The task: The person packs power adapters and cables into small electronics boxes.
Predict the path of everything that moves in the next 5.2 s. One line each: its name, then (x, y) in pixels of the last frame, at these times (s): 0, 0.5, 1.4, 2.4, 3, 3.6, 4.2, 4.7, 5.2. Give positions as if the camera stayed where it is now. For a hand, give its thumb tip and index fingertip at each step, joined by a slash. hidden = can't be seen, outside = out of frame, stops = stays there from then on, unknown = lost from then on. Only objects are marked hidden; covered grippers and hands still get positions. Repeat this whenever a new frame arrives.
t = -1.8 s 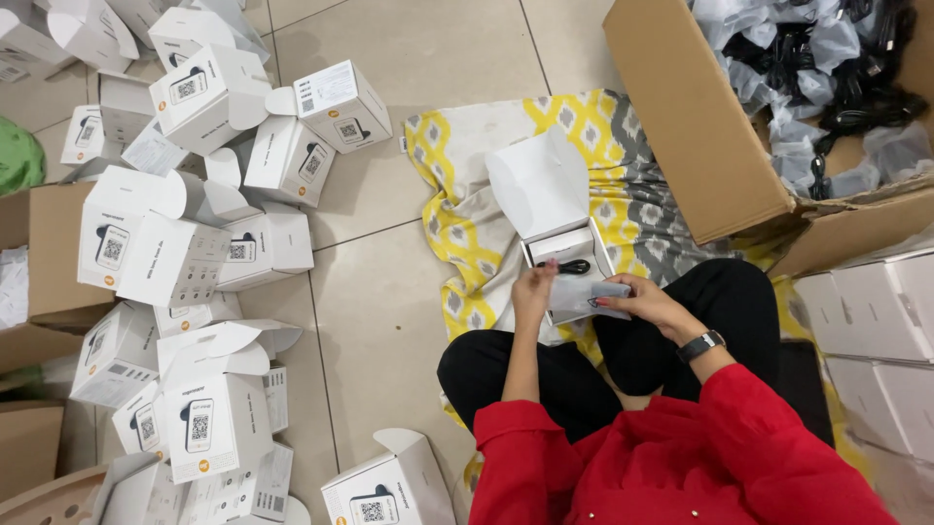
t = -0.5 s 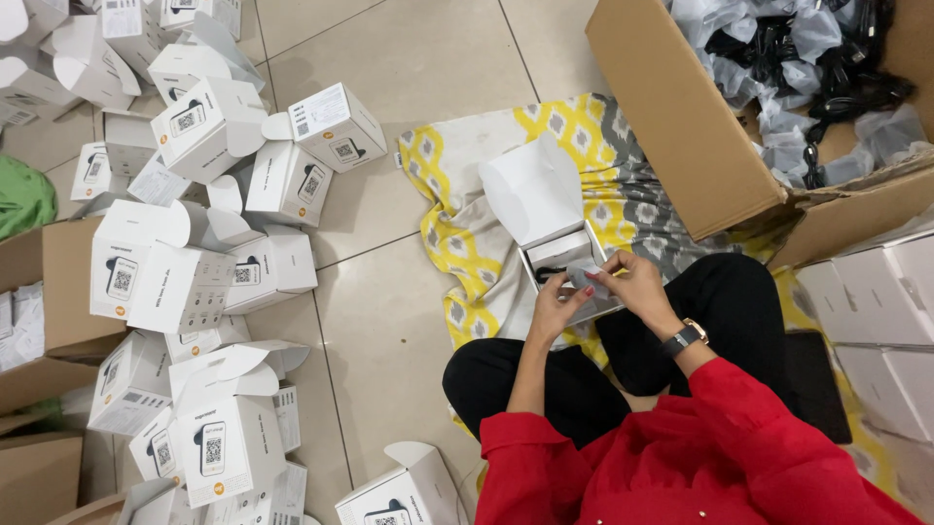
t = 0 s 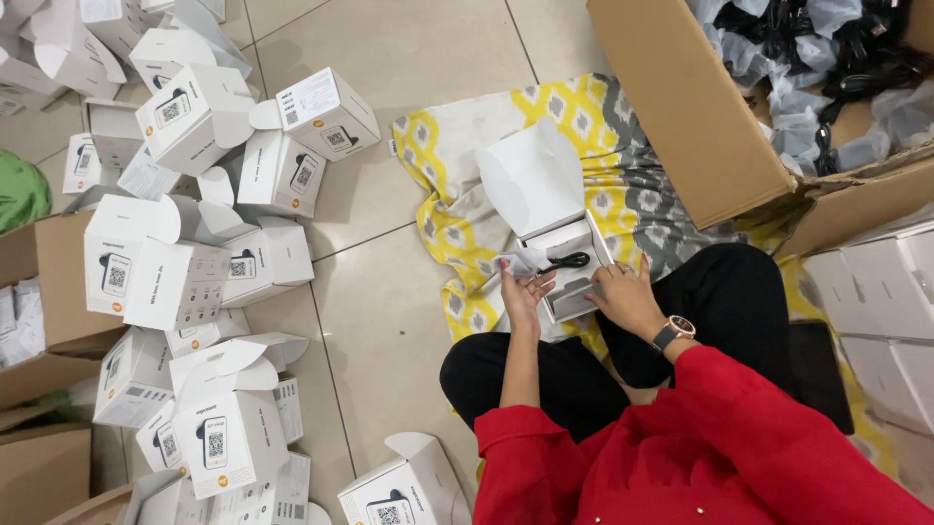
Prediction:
white JioVoiceBox box: (565, 260) (563, 263) (561, 260) (561, 259) (575, 286) (580, 289) (575, 285) (577, 286) (594, 284)
coiled black cable: (568, 261) (571, 256) (577, 261) (548, 303) (548, 303) hidden hidden hidden hidden
plastic-wrapped power adapter: (524, 265) (544, 267) (570, 271) (572, 289) (572, 289) hidden hidden hidden hidden
left hand: (502, 266)/(527, 261) (546, 269)/(539, 267) (573, 285)/(556, 260) (572, 315)/(569, 304) (578, 308)/(578, 306) (575, 281)/(563, 276) (586, 303)/(573, 273) (550, 240)/(509, 228) (587, 318)/(569, 295)
right hand: (587, 296)/(598, 282) (582, 306)/(592, 269) (586, 318)/(589, 270) (588, 302)/(587, 273) (605, 328)/(618, 287) (614, 327)/(625, 284) (615, 327)/(621, 287) (612, 326)/(619, 282) (618, 285)/(617, 269)

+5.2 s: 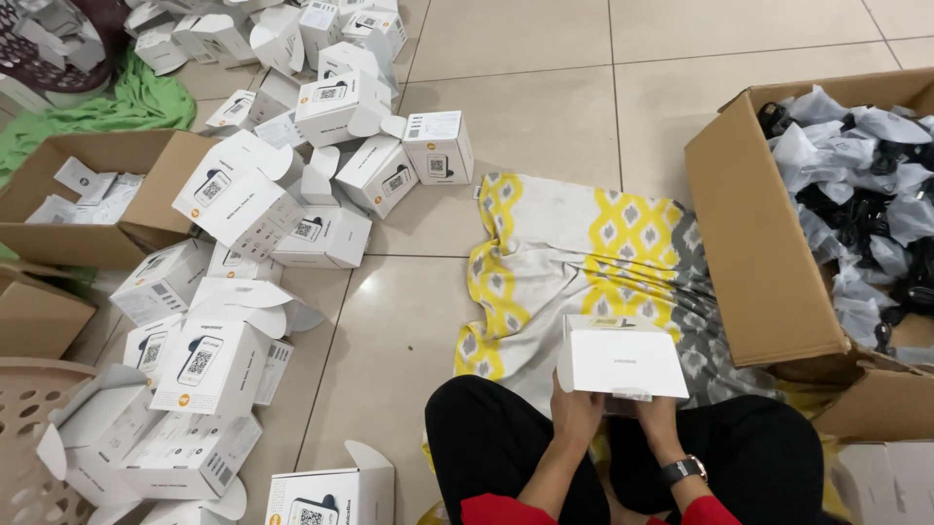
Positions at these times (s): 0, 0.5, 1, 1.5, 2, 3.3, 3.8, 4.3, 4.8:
left hand: (600, 389)/(592, 359) (606, 386)/(587, 359) (619, 381)/(590, 346) (619, 466)/(605, 424) (610, 374)/(570, 359) (617, 403)/(572, 373) (615, 320)/(578, 340) (601, 334)/(566, 336) (597, 348)/(560, 339)
right hand: (637, 382)/(642, 368) (667, 369)/(666, 364) (659, 375)/(658, 367) (643, 480)/(636, 439) (631, 371)/(659, 349) (632, 376)/(652, 382) (658, 335)/(675, 363) (629, 346)/(664, 345) (634, 364)/(665, 349)

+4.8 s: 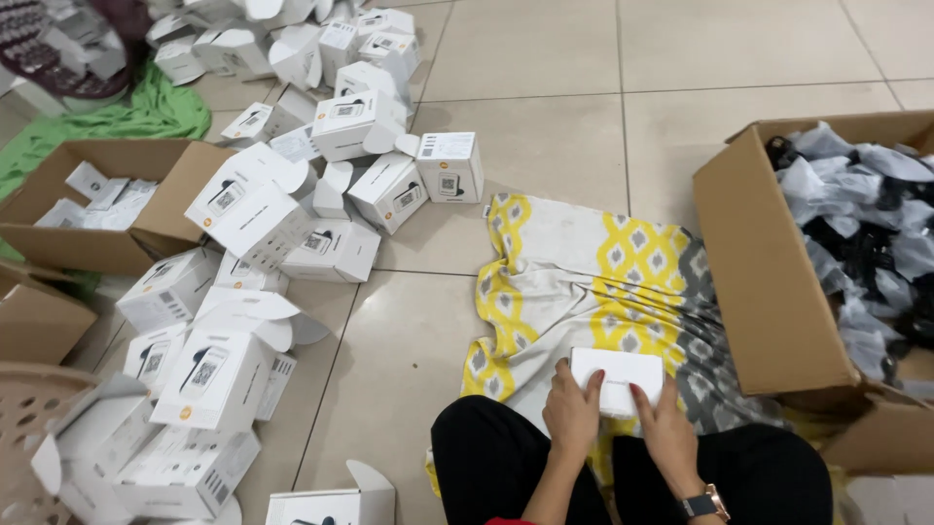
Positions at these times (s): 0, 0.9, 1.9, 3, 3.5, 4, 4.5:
white JioVoiceBox box: (616, 381) (659, 392) outside hidden hidden hidden hidden
white JioVoiceBox box: (212, 376) (212, 376) (212, 376) (212, 376) (221, 384) (525, 323) (616, 371)
left hand: (601, 374)/(564, 363) (603, 401)/(607, 391) outside (272, 364)/(281, 394) (219, 423)/(246, 420) (446, 297)/(466, 295) (607, 470)/(587, 368)
right hand: (637, 391)/(668, 377) (665, 475)/(723, 442) outside (397, 403)/(404, 361) (399, 401)/(406, 378) (562, 415)/(565, 400) (611, 461)/(622, 440)

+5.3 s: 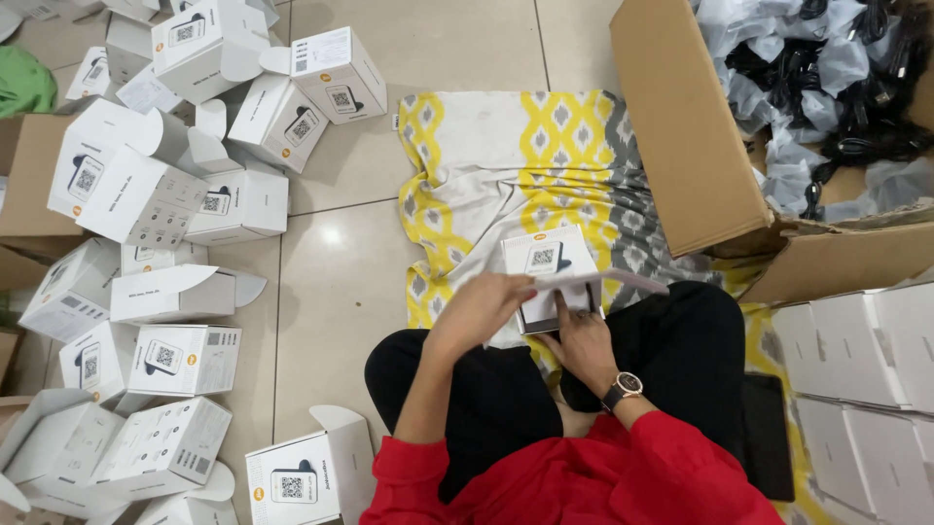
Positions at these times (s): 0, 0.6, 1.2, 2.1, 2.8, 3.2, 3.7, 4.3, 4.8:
white JioVoiceBox box: (555, 277) (541, 265) stops
left hand: (529, 292)/(531, 290) (540, 286)/(534, 239) (540, 288)/(543, 271) (555, 309)/(551, 299) (663, 223)/(659, 213) (806, 166)/(810, 161) (785, 222)/(803, 214) (774, 221)/(781, 217) (797, 192)/(801, 176)
right hand: (537, 334)/(561, 304) (531, 327)/(555, 312) (539, 332)/(554, 316) (562, 315)/(570, 286) (785, 185)/(781, 192) (779, 200)/(771, 206) (773, 209)/(766, 213) (780, 207)/(771, 203) (780, 203)/(775, 201)

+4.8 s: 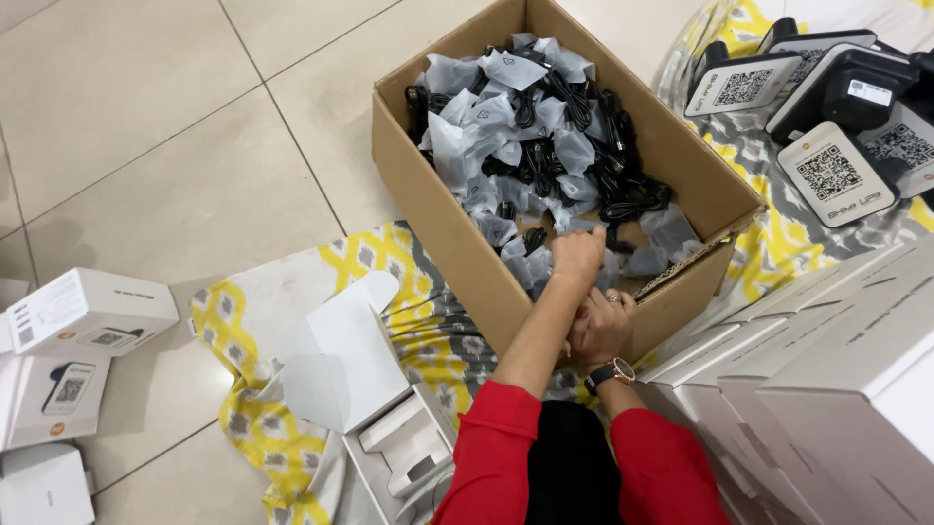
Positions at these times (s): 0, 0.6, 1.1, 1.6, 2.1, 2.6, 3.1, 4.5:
coiled black cable: hidden (451, 337) (359, 492) (394, 466) (424, 463) (389, 489) (363, 517) (363, 517)
plastic-wrapped power adapter: hidden (463, 365) outside (417, 512) outside (382, 501) (428, 498) (428, 434)
plastic-wrapped power adapter: hidden hidden hidden (502, 300) (572, 258) stops
left hand: (597, 255)/(593, 238) (461, 376)/(448, 334) (384, 524)/(388, 490) (410, 504)/(412, 475) (432, 516)/(423, 475) (365, 494)/(375, 480) outside (432, 447)/(412, 432)
right hand: (578, 306)/(575, 299) (570, 328)/(569, 325) (479, 414)/(485, 392) (484, 343)/(499, 316) (425, 460)/(422, 450) (411, 477)/(404, 444) (441, 439)/(430, 472) (439, 467)/(436, 417)

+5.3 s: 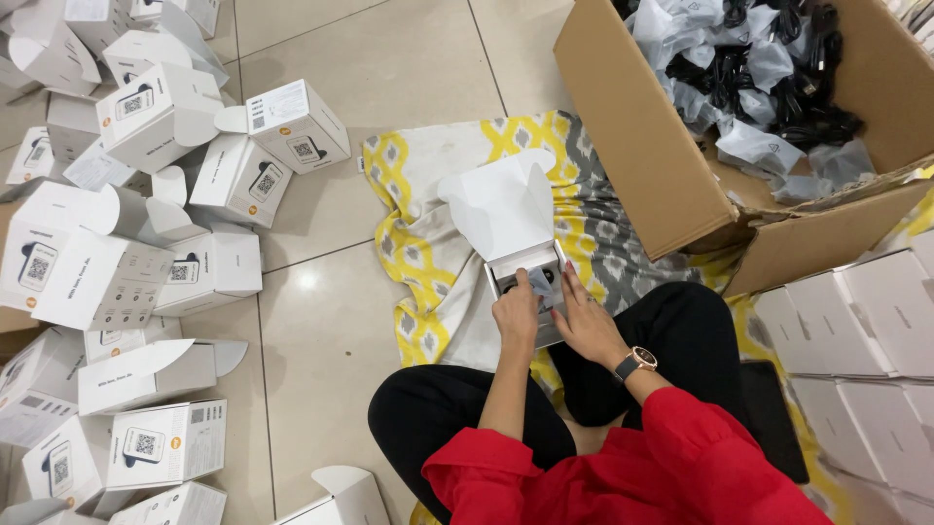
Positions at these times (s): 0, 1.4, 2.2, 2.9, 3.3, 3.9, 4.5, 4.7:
white JioVoiceBox box: (525, 286) (523, 283) (531, 278) (549, 284) (547, 293) (538, 294) stops
left hand: (539, 297)/(520, 277) (526, 267)/(514, 256) (494, 235)/(468, 224) (542, 320)/(528, 309) (545, 312)/(505, 286) (539, 303)/(493, 271) (548, 329)/(509, 311) (553, 336)/(516, 318)
right hand: (554, 313)/(566, 274) (564, 318)/(571, 274) (566, 316)/(569, 272) (577, 297)/(577, 287) (575, 305)/(575, 293) (562, 286)/(571, 235) (557, 297)/(573, 297) (558, 298)/(574, 295)

